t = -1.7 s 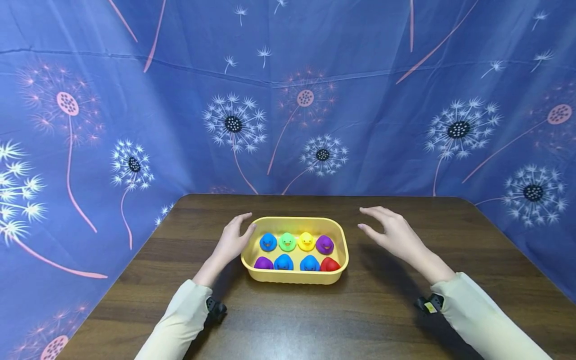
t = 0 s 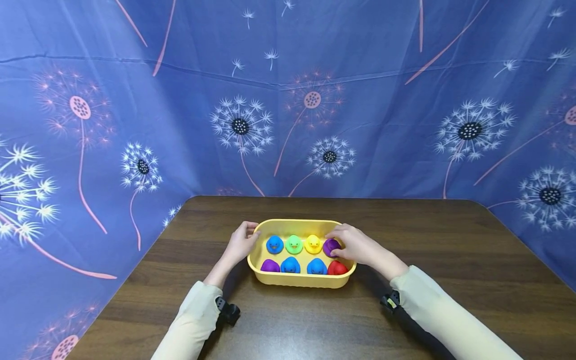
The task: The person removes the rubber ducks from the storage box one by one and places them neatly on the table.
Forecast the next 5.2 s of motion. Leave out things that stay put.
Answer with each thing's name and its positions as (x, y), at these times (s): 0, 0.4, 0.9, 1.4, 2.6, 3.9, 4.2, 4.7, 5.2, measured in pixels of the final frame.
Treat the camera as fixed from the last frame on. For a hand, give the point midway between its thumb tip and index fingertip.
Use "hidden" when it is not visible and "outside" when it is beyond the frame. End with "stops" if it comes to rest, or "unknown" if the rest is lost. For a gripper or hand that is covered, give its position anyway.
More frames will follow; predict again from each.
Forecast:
purple rubber duck: (332, 248) (331, 248) (331, 248) (331, 248) (329, 241) (356, 228) (362, 228) (367, 237) (368, 245)
right hand: (335, 250) (334, 251) (333, 251) (333, 250) (329, 242) (358, 229) (366, 229) (372, 241) (374, 247)

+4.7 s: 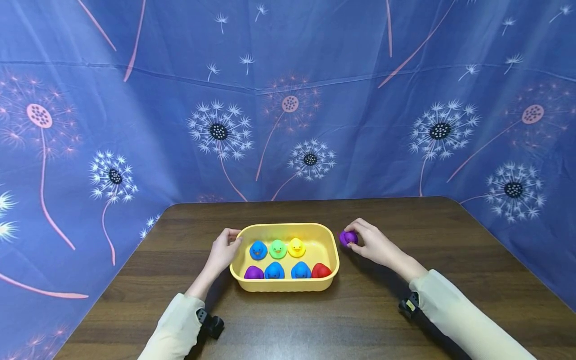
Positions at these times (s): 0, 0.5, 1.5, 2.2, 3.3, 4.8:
right hand: (354, 241) (356, 247) (354, 249) (353, 247) (330, 226) (297, 242)

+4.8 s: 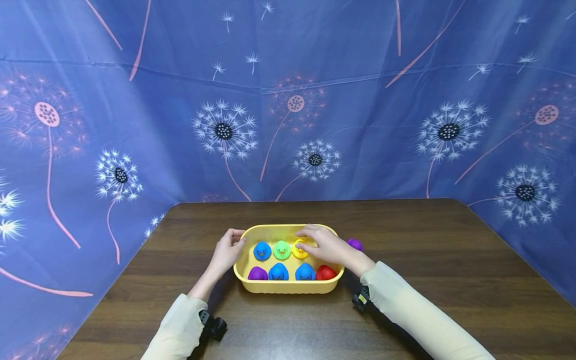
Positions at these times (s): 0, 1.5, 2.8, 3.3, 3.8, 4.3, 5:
yellow rubber duck: (301, 249) (301, 249) (302, 250) (302, 250) (303, 249) (301, 244) (311, 237)
right hand: (302, 244) (304, 250) (306, 253) (306, 254) (305, 251) (304, 245) (315, 238)

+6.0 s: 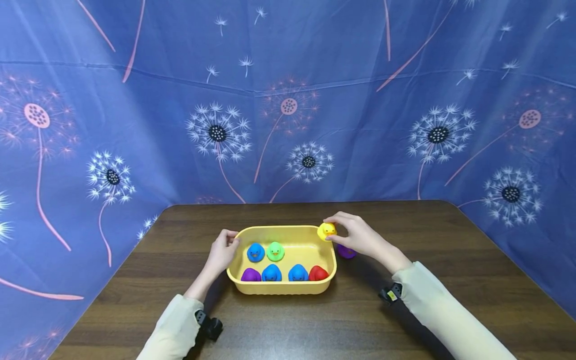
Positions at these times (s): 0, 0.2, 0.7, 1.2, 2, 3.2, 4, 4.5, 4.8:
yellow rubber duck: (327, 232) (332, 232) (347, 232) (359, 236) (367, 244) stops
right hand: (332, 232) (336, 232) (352, 233) (366, 236) (373, 245) (376, 250) (376, 250) (375, 249) (373, 243)

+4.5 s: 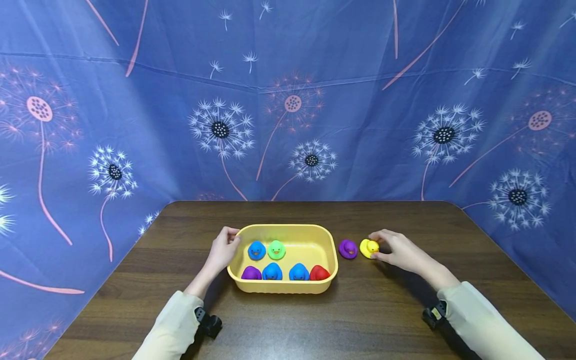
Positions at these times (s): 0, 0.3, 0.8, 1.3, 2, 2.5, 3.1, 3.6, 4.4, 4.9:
right hand: (378, 250) (376, 244) (362, 235) (338, 234) (306, 238) (290, 243) (278, 250) stops

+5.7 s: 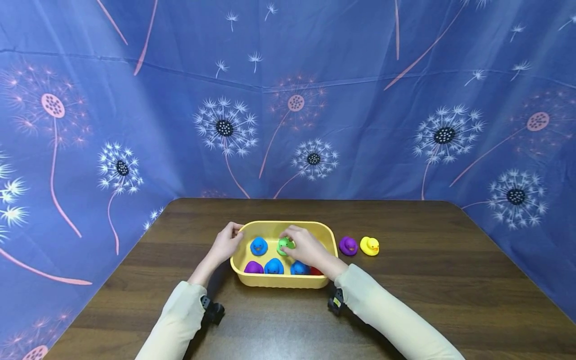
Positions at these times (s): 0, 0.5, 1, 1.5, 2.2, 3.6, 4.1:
green rubber duck: (285, 246) (285, 247) (285, 247) (289, 242) (297, 241) (329, 231) (342, 230)
right hand: (284, 247) (285, 249) (284, 247) (288, 242) (299, 240) (333, 231) (347, 230)

